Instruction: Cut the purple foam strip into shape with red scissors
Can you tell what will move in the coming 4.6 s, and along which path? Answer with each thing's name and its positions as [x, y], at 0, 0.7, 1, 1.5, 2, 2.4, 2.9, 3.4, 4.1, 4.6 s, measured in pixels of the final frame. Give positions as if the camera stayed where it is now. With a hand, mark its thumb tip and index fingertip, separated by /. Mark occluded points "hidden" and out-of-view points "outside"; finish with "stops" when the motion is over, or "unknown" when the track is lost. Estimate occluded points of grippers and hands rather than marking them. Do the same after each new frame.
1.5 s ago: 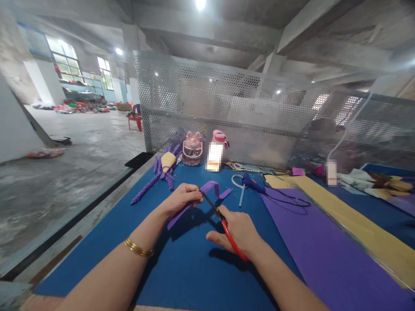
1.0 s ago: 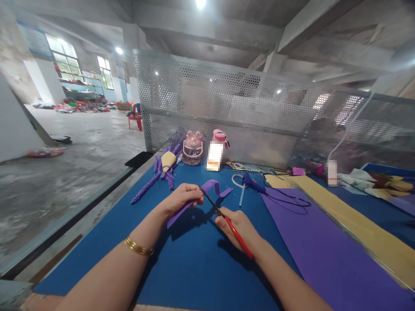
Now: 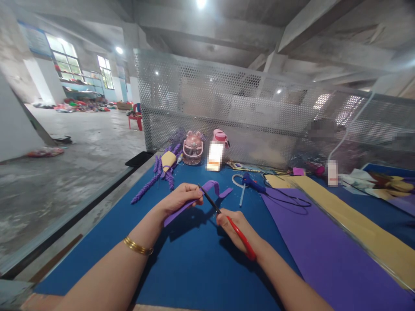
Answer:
left hand: [204, 194]/[200, 201] [204, 193]/[199, 201] [202, 193]/[197, 200] [203, 190]/[200, 194] [203, 188]/[200, 194] [203, 185]/[200, 191] [205, 187]/[201, 193] [205, 187]/[201, 194] stops
right hand: [217, 214]/[224, 229] [220, 218]/[219, 229] [225, 218]/[216, 229] [226, 214]/[219, 225] [209, 228]/[219, 218] [207, 229]/[219, 216] [207, 227]/[218, 214] [214, 217]/[220, 217] [207, 225]/[218, 216] [212, 215]/[220, 216]

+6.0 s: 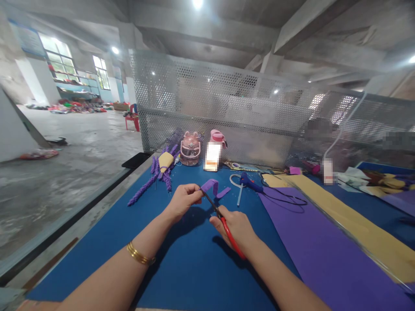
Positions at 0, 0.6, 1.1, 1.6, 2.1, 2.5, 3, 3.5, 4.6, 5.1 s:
purple foam strip: [204, 187] [204, 186] [204, 186] [205, 187] [205, 187] [205, 187] [205, 187] [204, 187] [206, 184] [200, 176]
left hand: [206, 191]/[200, 199] [206, 192]/[199, 199] [205, 192]/[199, 199] [204, 190]/[199, 198] [206, 191]/[201, 198] [205, 191]/[200, 197] [203, 190]/[199, 196] [201, 190]/[198, 197] [205, 187]/[202, 193] [198, 180]/[197, 189]
right hand: [209, 216]/[217, 217] [209, 216]/[218, 217] [209, 216]/[218, 216] [214, 216]/[219, 226] [213, 216]/[218, 225] [212, 213]/[217, 225] [213, 214]/[216, 223] [212, 214]/[215, 221] [206, 227]/[211, 220] [209, 223]/[212, 219]

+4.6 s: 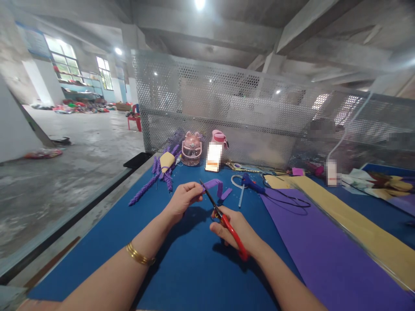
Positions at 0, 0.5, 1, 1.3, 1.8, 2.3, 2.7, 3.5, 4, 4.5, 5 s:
purple foam strip: [207, 185] [201, 177] [202, 181] [202, 182] [202, 183] [204, 184] stops
left hand: [206, 188]/[203, 193] [200, 181]/[199, 189] [201, 183]/[199, 192] [201, 185]/[199, 193] [201, 186]/[199, 196] [204, 189]/[200, 197] stops
right hand: [207, 228]/[212, 221] [210, 224]/[213, 220] [210, 230]/[215, 218] [209, 232]/[216, 217] [207, 224]/[215, 216] [207, 227]/[218, 216] [207, 232]/[217, 215] [207, 228]/[219, 216] [211, 222]/[221, 218] stops

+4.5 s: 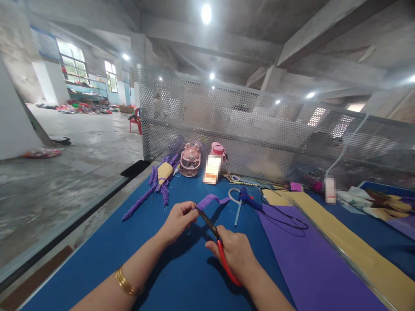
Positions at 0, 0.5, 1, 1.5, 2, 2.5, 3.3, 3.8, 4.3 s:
right hand: [206, 242]/[217, 239] [207, 243]/[217, 238] [203, 248]/[216, 237] [200, 253]/[214, 238] [204, 242]/[214, 239] [204, 243]/[213, 239] [214, 239]/[216, 250] [217, 245]/[213, 251] [210, 239]/[214, 250]

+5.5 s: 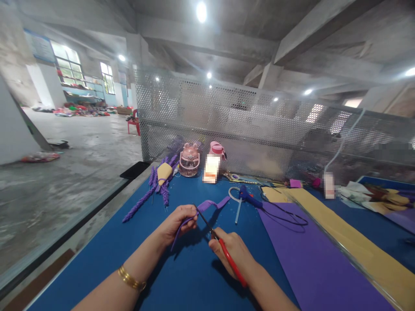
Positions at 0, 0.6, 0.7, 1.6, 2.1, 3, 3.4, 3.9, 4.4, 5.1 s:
purple foam strip: [200, 207] [200, 208] [200, 207] [201, 207] [201, 206] [194, 196] [195, 198] [198, 202] stops
left hand: [198, 211]/[195, 219] [197, 212]/[193, 220] [197, 212]/[193, 220] [198, 211]/[195, 219] [199, 209]/[195, 217] [194, 200]/[194, 207] [195, 204]/[193, 211] [198, 207]/[195, 217] stops
right hand: [206, 239]/[212, 245] [206, 242]/[212, 242] [206, 242]/[213, 243] [207, 248]/[214, 246] [204, 256]/[210, 242] [208, 248]/[212, 242] [204, 256]/[215, 246] [203, 256]/[215, 239] stops

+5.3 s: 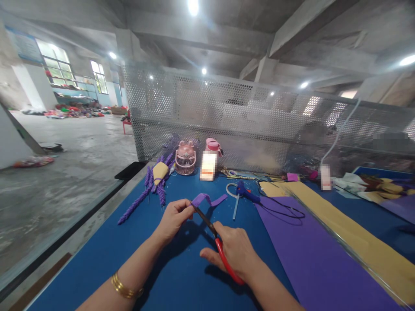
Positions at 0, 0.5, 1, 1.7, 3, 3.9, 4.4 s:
right hand: [198, 251]/[213, 235] [205, 241]/[215, 236] [206, 241]/[215, 237] [202, 245]/[213, 237] [202, 251]/[211, 246] [211, 234]/[217, 247] [214, 235]/[214, 247]

